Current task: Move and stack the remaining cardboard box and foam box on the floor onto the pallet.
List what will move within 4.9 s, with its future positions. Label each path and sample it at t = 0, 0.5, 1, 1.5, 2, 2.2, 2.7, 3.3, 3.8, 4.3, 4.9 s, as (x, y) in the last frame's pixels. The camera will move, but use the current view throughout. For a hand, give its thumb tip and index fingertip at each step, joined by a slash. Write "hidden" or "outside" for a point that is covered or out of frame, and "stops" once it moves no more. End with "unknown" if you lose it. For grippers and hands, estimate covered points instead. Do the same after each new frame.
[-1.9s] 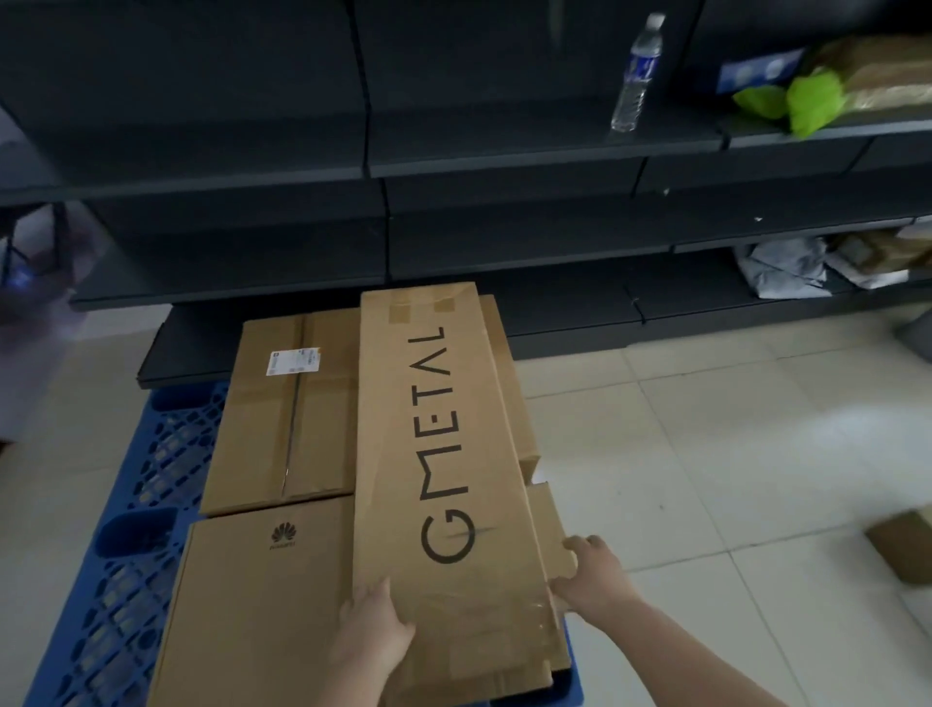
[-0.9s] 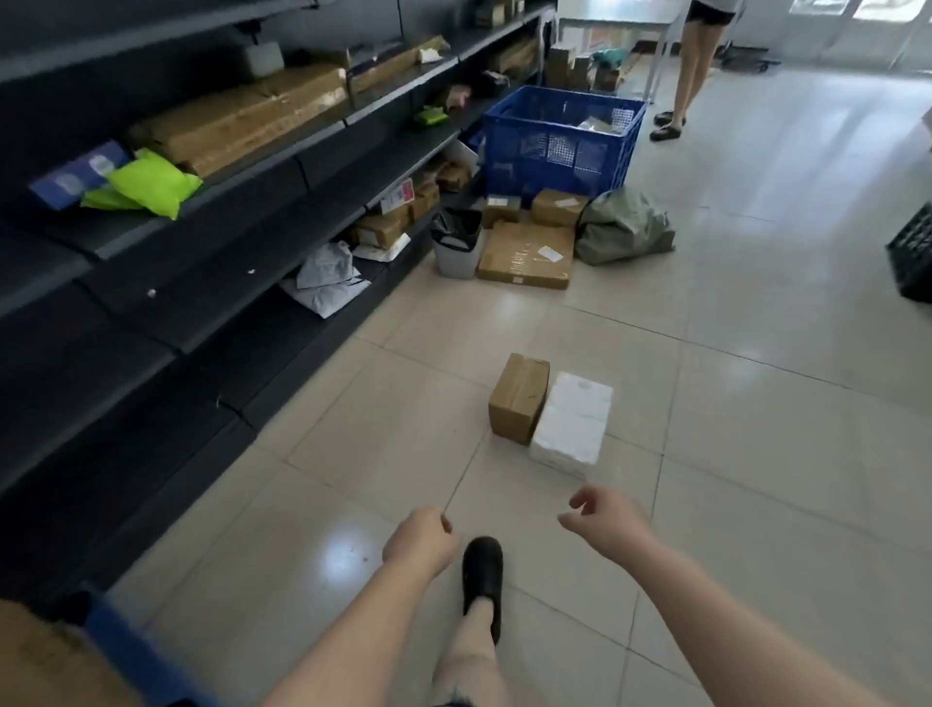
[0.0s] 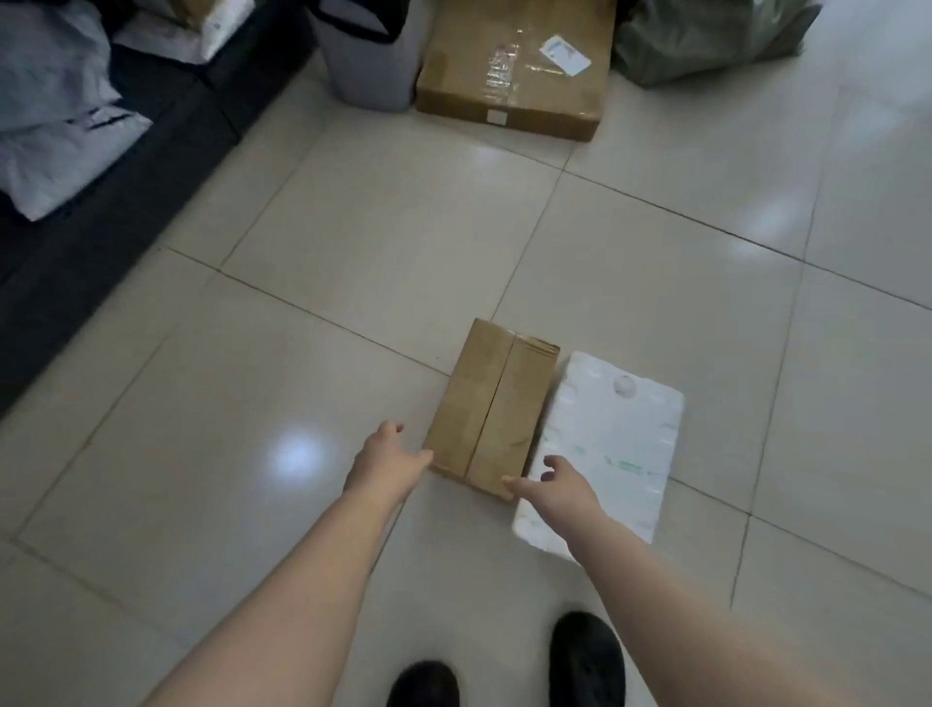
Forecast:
small brown cardboard box: (492, 408) (449, 453) hidden hidden hidden hidden hidden hidden hidden hidden hidden
left hand: (425, 449)/(398, 422) (432, 475)/(398, 472) unknown
right hand: (502, 477)/(540, 459) (476, 464)/(488, 435) unknown

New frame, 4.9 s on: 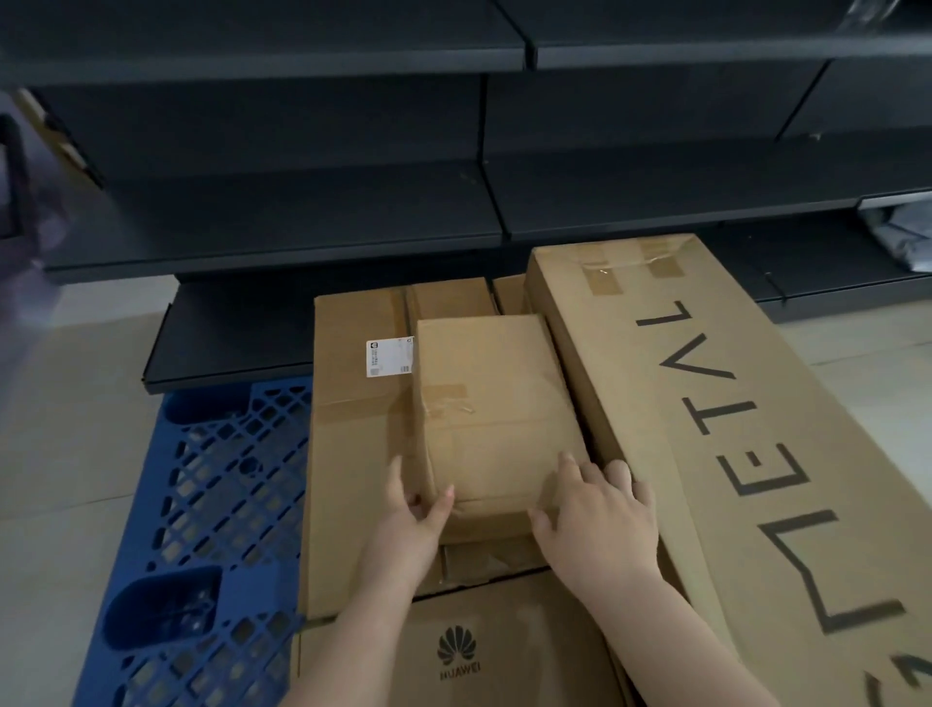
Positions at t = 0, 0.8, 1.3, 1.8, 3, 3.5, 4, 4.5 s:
left hand: (449, 481)/(401, 454) outside unknown
right hand: (536, 489)/(569, 427) outside unknown

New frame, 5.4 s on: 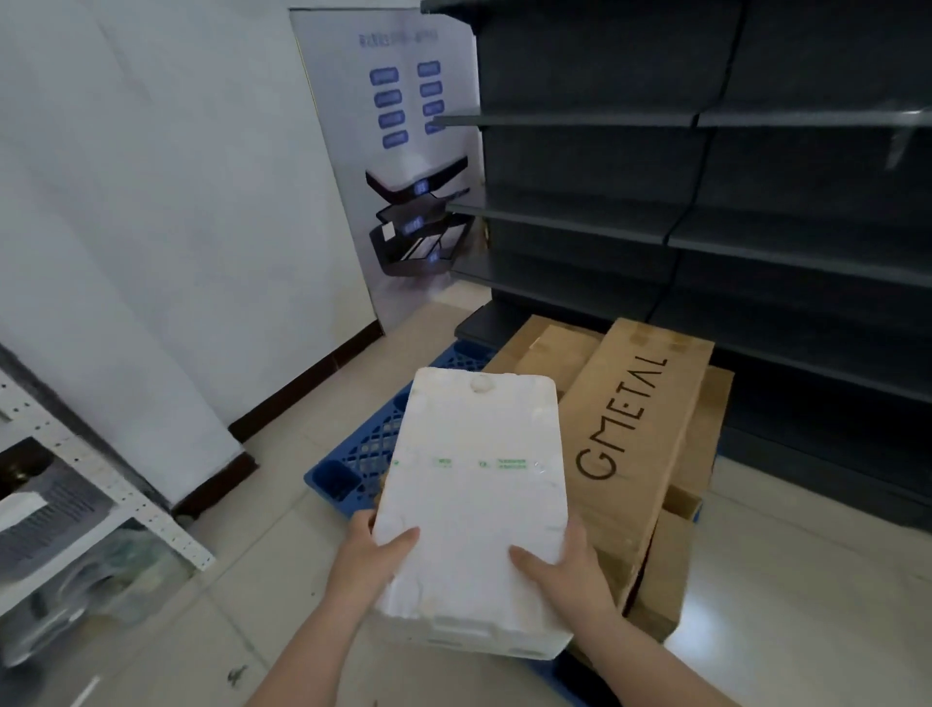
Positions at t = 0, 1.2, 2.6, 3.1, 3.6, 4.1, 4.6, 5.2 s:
white foam box: (475, 503) (484, 454) stops
left hand: (414, 528)/(388, 517) (442, 468)/(450, 437) (390, 504)/(389, 479) (392, 518)/(388, 508) (393, 519)/(389, 507) (492, 584)/(503, 559) (499, 612)/(505, 588) (515, 612)/(524, 593)
right hand: (508, 543)/(558, 507) (451, 482)/(477, 462) (417, 505)/(428, 505) unknown

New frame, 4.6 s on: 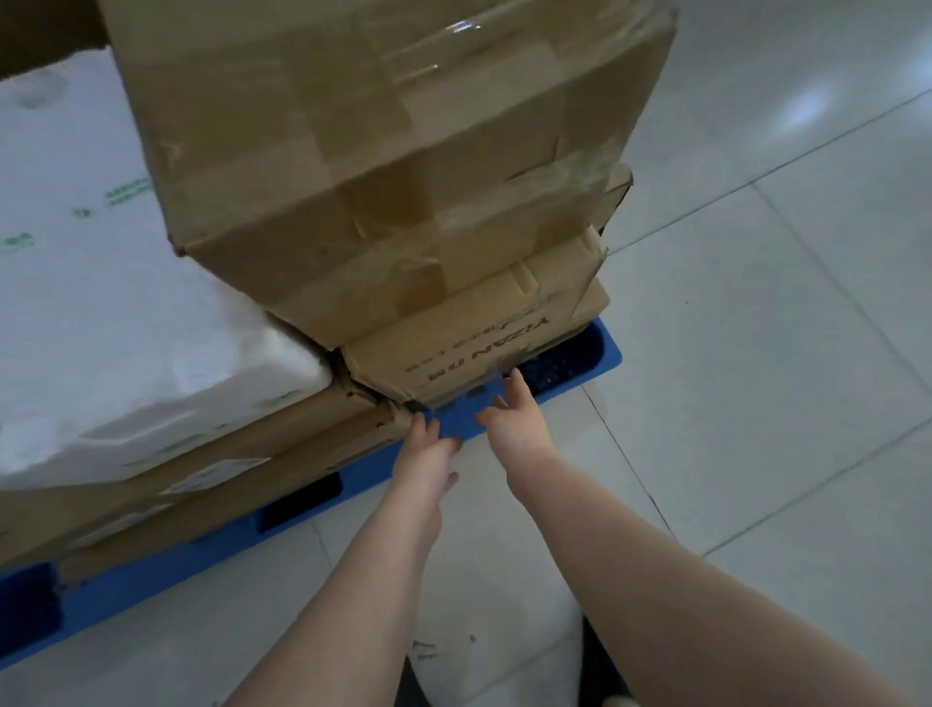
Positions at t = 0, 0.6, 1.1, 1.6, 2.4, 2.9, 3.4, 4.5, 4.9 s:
left hand: (451, 438)/(417, 403) (461, 408)/(438, 377) (356, 502)/(310, 435) unknown
right hand: (477, 414)/(508, 363) (487, 393)/(486, 351) (873, 292)/(797, 283) unknown

